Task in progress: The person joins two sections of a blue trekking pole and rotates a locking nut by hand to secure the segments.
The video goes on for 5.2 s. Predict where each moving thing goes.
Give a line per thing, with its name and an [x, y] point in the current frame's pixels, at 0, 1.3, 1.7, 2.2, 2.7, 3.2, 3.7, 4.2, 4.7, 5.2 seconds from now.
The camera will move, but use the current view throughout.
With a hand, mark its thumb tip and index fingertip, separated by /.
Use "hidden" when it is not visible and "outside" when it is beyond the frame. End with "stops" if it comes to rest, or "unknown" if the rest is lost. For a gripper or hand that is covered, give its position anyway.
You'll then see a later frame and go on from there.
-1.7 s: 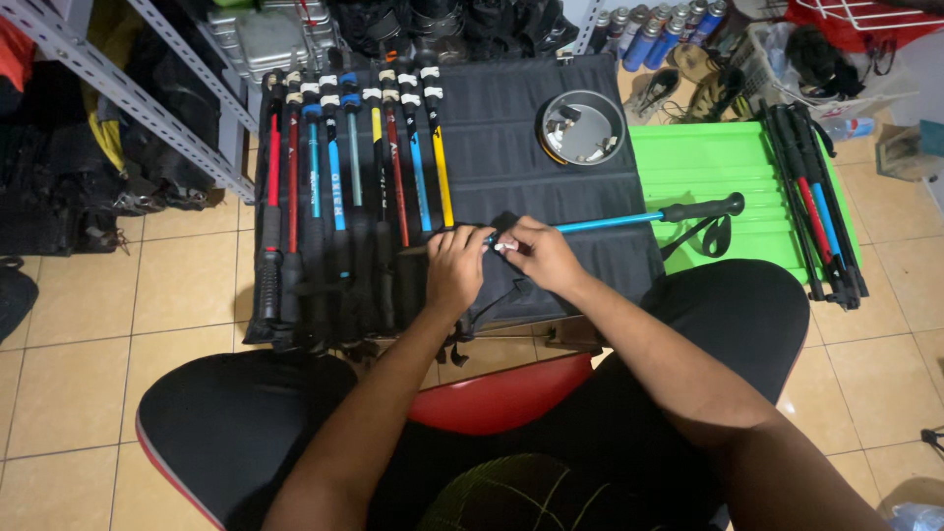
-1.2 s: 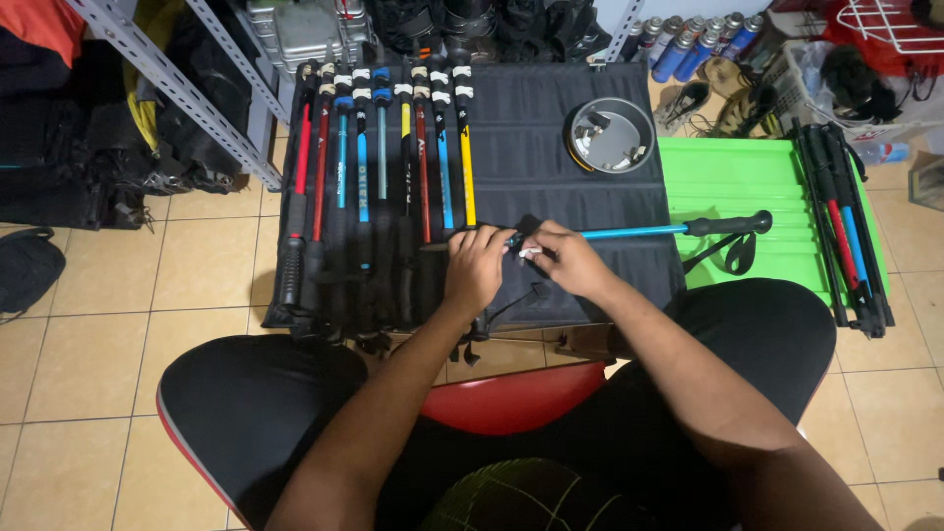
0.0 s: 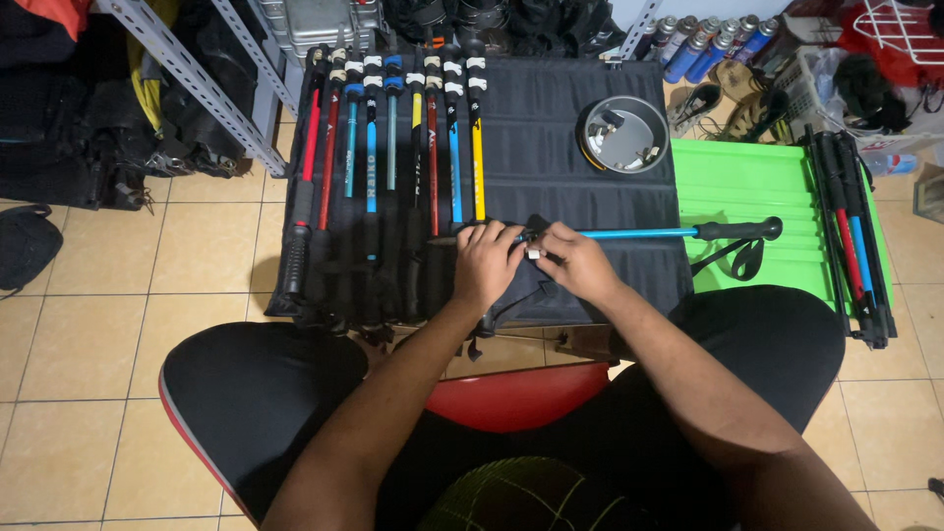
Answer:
small locking nut: hidden hidden hidden hidden hidden hidden hidden hidden [571, 177] [533, 233]
right hand: [534, 259]/[542, 255] [542, 245]/[550, 244] [634, 161]/[638, 153] [629, 165]/[644, 159] [625, 156]/[625, 155] [633, 148]/[633, 146] [622, 152]/[622, 143] [603, 141]/[601, 127] [576, 175]/[573, 158] [532, 237]/[528, 228]

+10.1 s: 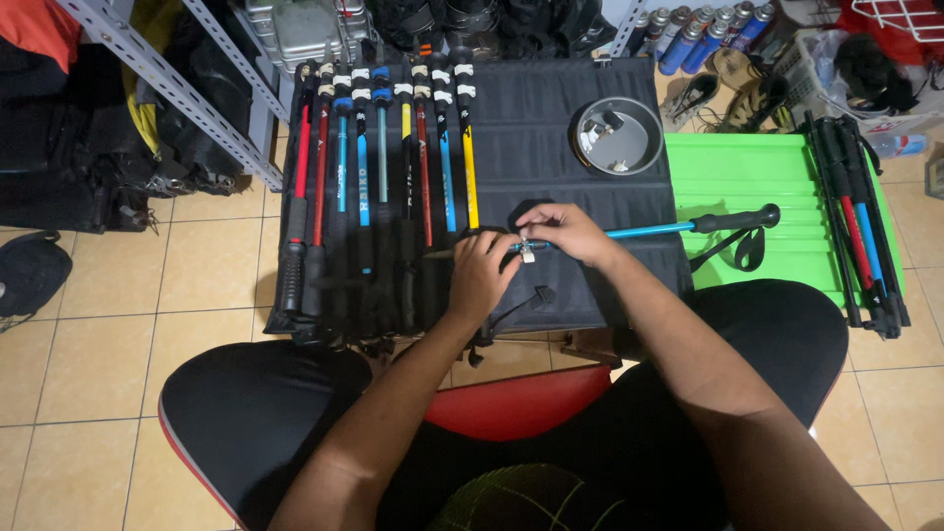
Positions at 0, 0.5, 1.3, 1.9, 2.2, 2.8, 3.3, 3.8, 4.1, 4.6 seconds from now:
right hand: [521, 236]/[514, 223] [526, 234]/[514, 223] [524, 231]/[517, 227] [521, 234]/[517, 233] [525, 238]/[522, 235] [521, 240]/[521, 236] [536, 255]/[542, 246] [529, 256]/[533, 245] stops

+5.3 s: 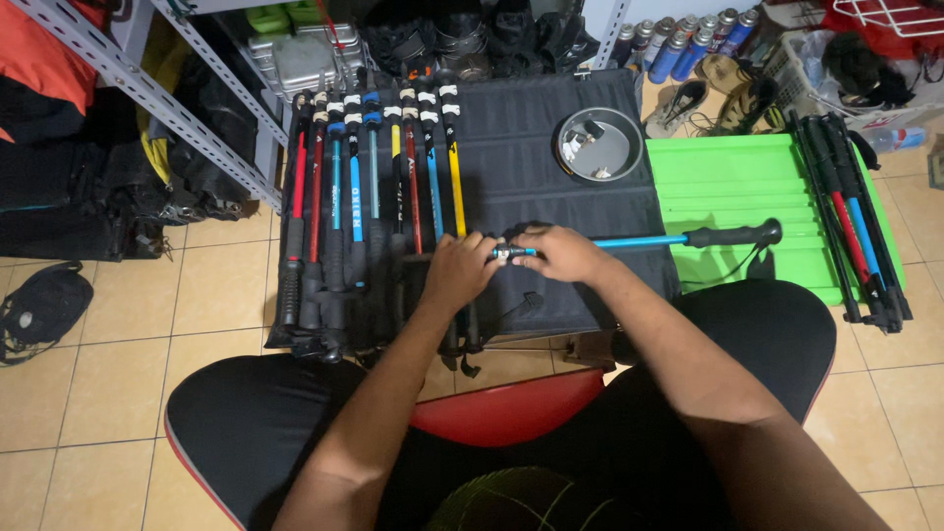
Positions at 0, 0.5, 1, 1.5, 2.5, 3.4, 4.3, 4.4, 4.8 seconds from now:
white locking lever: [503, 254] [503, 242] [513, 245] [521, 245] stops
left hand: [499, 262]/[494, 248] [477, 248]/[477, 234] [483, 256]/[481, 230] [474, 249]/[483, 241] [475, 248]/[486, 240] [473, 248]/[486, 239] [485, 252]/[494, 241] [485, 251]/[494, 241] [477, 249]/[491, 235]
right hand: [513, 263]/[519, 254] [527, 249]/[523, 233] [525, 254]/[520, 239] [536, 254]/[535, 239] [534, 254]/[541, 241] [534, 255]/[541, 239] [539, 242]/[538, 243] [541, 243]/[541, 241] [535, 245]/[539, 236]

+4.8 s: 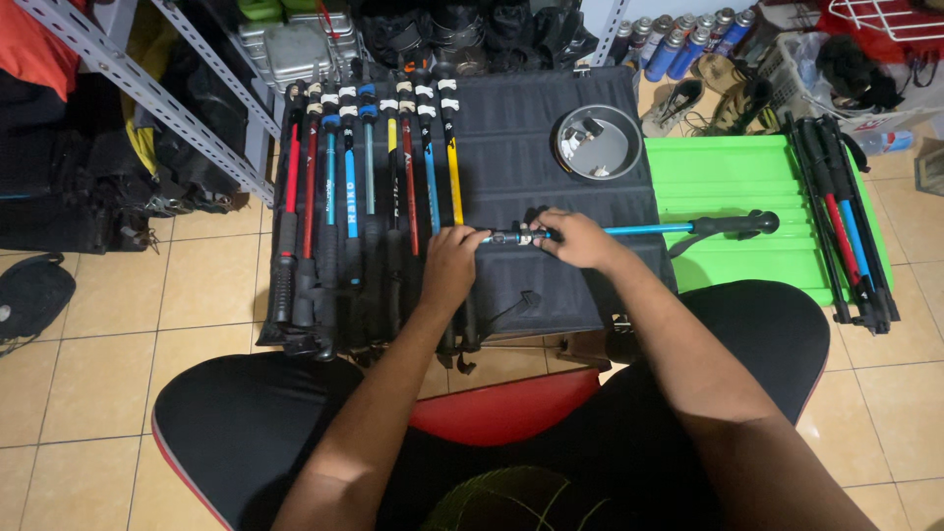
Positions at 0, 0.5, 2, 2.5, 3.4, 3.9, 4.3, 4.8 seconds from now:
white locking lever: hidden hidden hidden [524, 218] [509, 250] stops
left hand: [474, 246]/[489, 232] [474, 247]/[491, 235] [474, 247]/[489, 233] [477, 247]/[492, 233] [476, 248]/[490, 237] [475, 248]/[491, 235] [477, 250]/[490, 236] [498, 255]/[492, 236]
right hand: [534, 244]/[538, 234] [553, 207]/[555, 199] [589, 165]/[589, 152] [539, 219]/[535, 221] [504, 258]/[508, 247] [504, 262]/[512, 258] [504, 254]/[508, 251] [508, 252]/[513, 248]

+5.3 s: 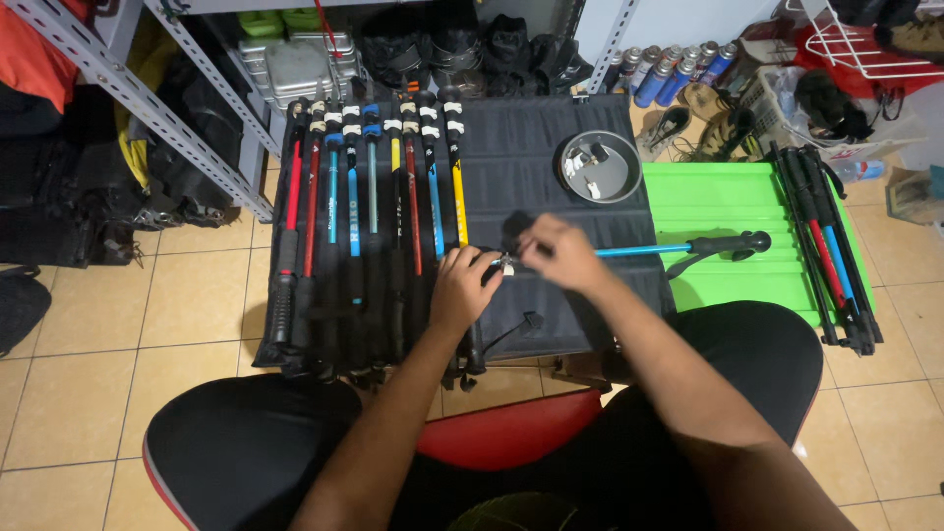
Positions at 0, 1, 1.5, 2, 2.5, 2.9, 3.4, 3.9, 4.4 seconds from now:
small locking nut: hidden hidden hidden hidden hidden [563, 172] [558, 183] [515, 237] [507, 252]
right hand: [522, 246]/[523, 246] [606, 159]/[610, 154] [597, 170]/[593, 157] [579, 170]/[581, 155] [571, 179]/[574, 171] [563, 187]/[564, 183] [557, 194]/[563, 190] [516, 247]/[508, 236] [508, 255]/[503, 245]

